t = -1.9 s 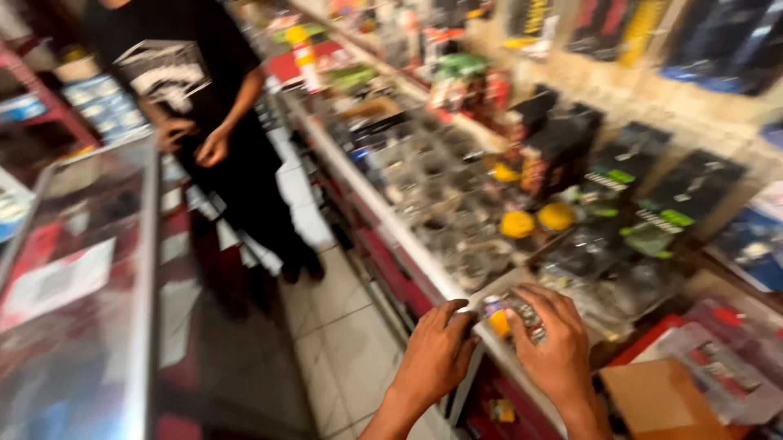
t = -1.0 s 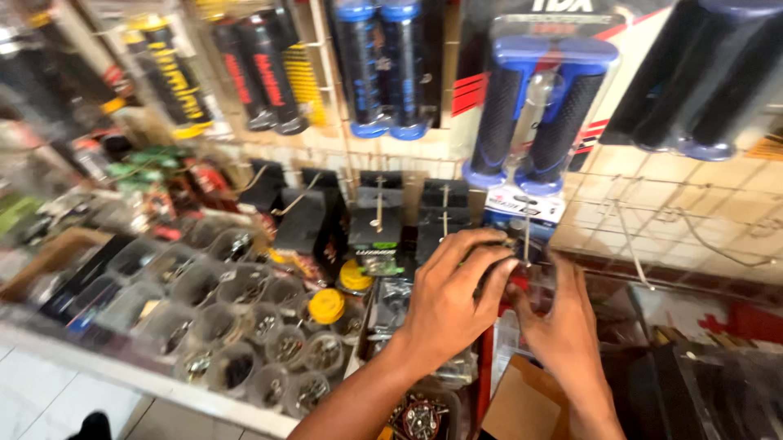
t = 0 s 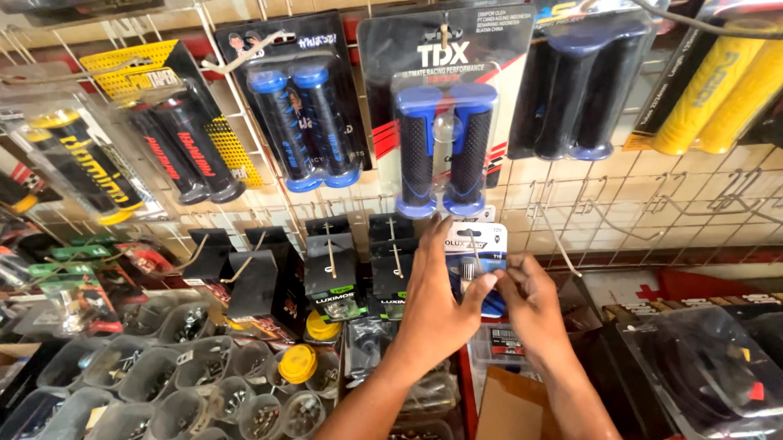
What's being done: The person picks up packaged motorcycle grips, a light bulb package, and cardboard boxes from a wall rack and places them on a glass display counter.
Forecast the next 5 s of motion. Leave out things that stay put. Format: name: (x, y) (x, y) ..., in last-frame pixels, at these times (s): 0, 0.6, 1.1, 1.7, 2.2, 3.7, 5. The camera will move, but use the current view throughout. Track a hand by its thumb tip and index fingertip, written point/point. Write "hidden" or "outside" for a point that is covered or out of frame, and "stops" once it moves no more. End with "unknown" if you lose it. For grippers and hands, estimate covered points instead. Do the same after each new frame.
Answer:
blue and white Neolux LED bulb package: (475, 263) (476, 307) (475, 318) (448, 384) outside hidden hidden
left hand: (492, 276)/(449, 215) (489, 285)/(471, 249) (498, 288)/(486, 273) outside outside unknown
right hand: (499, 277)/(494, 267) (512, 315)/(508, 308) (517, 327)/(513, 322) (485, 395)/(484, 378) outside unknown

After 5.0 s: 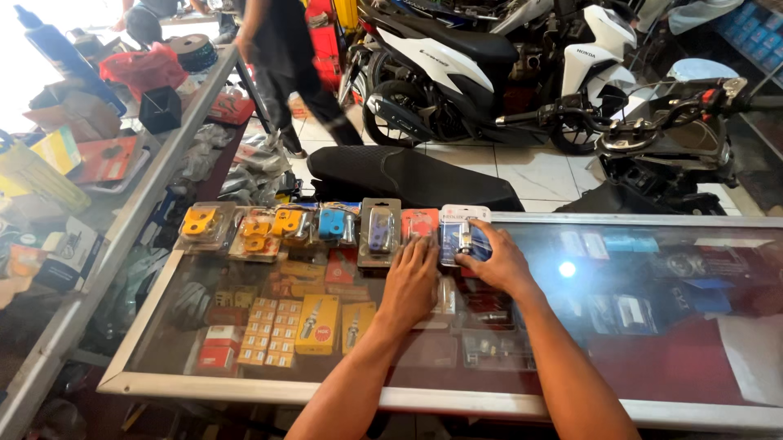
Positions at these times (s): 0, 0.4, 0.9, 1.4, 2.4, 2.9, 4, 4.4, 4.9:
blue and white Neolux LED bulb package: (465, 235) (460, 241) (458, 240) (462, 238) (501, 258) stops
left hand: (434, 276)/(434, 244) (435, 282)/(433, 252) (439, 283)/(434, 255) (438, 283)/(443, 254) (587, 342)/(602, 309) outside unknown
right hand: (459, 262)/(472, 223) (458, 266)/(468, 226) (455, 259)/(467, 228) (453, 257)/(470, 229) (600, 337)/(609, 307) outside unknown

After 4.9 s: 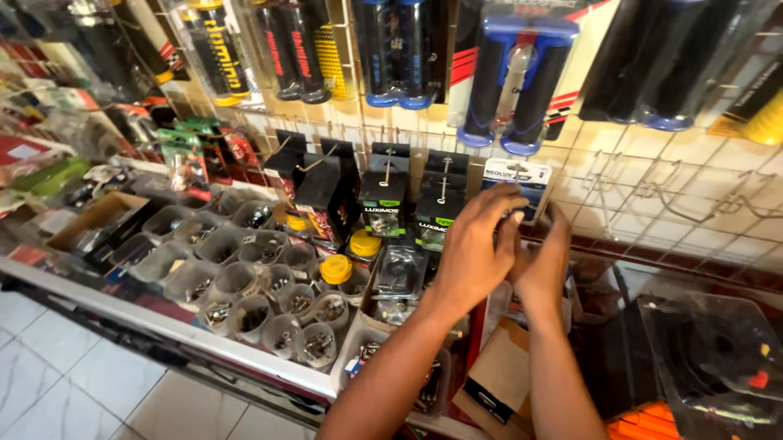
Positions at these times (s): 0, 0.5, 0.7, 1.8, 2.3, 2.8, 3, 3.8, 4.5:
blue and white Neolux LED bulb package: (516, 187) (516, 185) (516, 182) (515, 245) (511, 258) (468, 320) (439, 351) outside outside
left hand: (516, 218)/(522, 200) (526, 211)/(520, 180) (517, 210)/(513, 183) (525, 205)/(506, 192) (502, 226)/(491, 215) (447, 326)/(450, 317) (418, 364)/(424, 358) outside unknown
right hand: (506, 226)/(546, 201) (518, 207)/(552, 180) (518, 205)/(547, 179) (533, 242)/(540, 230) (532, 257)/(541, 246) (479, 328)/(486, 311) (451, 357)/(456, 340) outside outside

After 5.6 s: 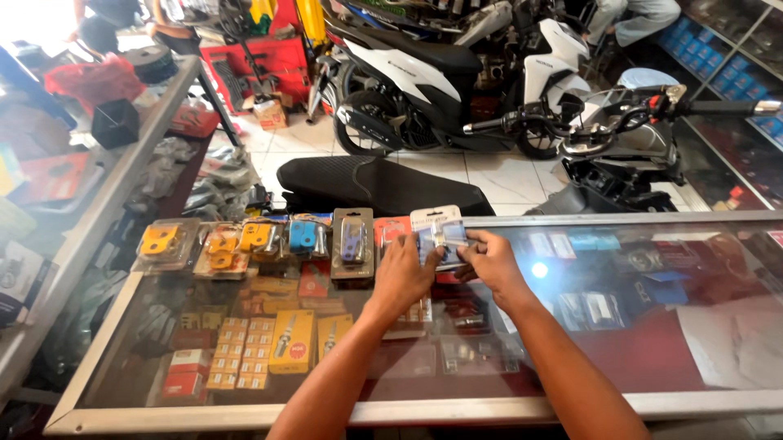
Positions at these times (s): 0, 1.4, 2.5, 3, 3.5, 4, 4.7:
blue and white Neolux LED bulb package: (438, 236) (443, 242) (496, 259) stops
left hand: (440, 251)/(415, 236) (443, 274)/(423, 241) outside outside unknown
right hand: (459, 248)/(457, 236) (462, 256)/(469, 240) outside outside unknown

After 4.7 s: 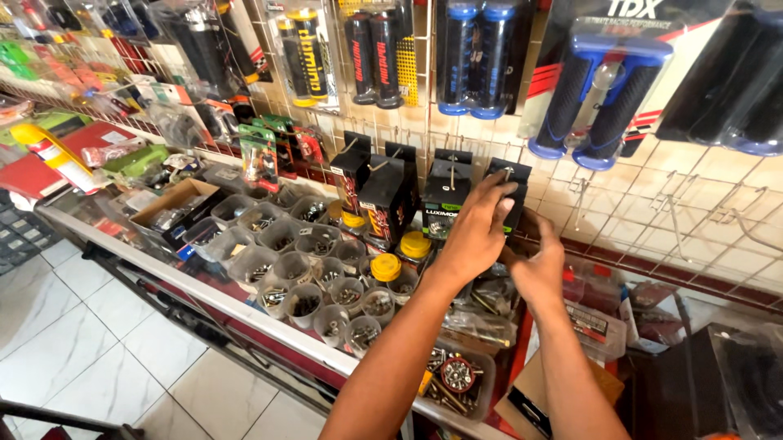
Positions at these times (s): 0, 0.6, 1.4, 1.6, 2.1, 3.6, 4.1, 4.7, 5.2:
black and green Luximos box: (504, 213) (494, 248) (473, 298) (435, 323) (354, 418) outside hidden hidden hidden
left hand: (509, 205)/(513, 183) (515, 203)/(522, 184) (471, 328)/(454, 279) (439, 342)/(422, 303) outside/(340, 420) unknown
right hand: (498, 245)/(522, 210) (495, 270)/(517, 230) (477, 326)/(493, 283) (445, 351)/(457, 300) outside/(370, 379) outside unknown

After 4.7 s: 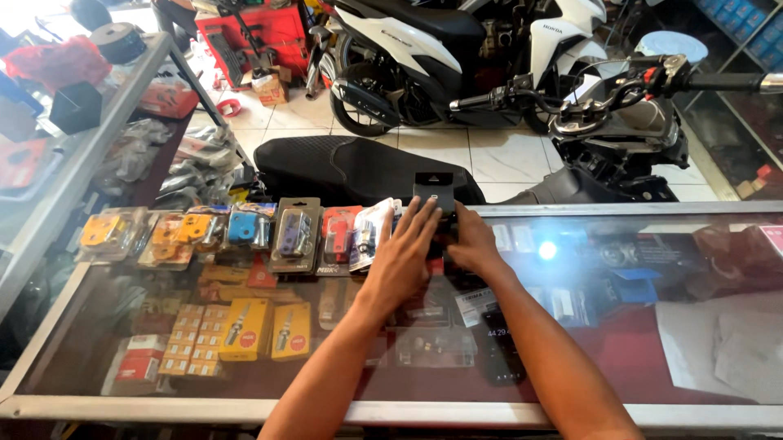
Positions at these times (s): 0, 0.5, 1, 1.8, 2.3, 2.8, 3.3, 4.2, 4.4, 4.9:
left hand: (417, 254)/(436, 208) (407, 265)/(426, 216) (451, 278)/(469, 244) outside outside unknown
right hand: (441, 238)/(445, 202) (441, 245)/(451, 209) (467, 283)/(482, 248) outside outside unknown

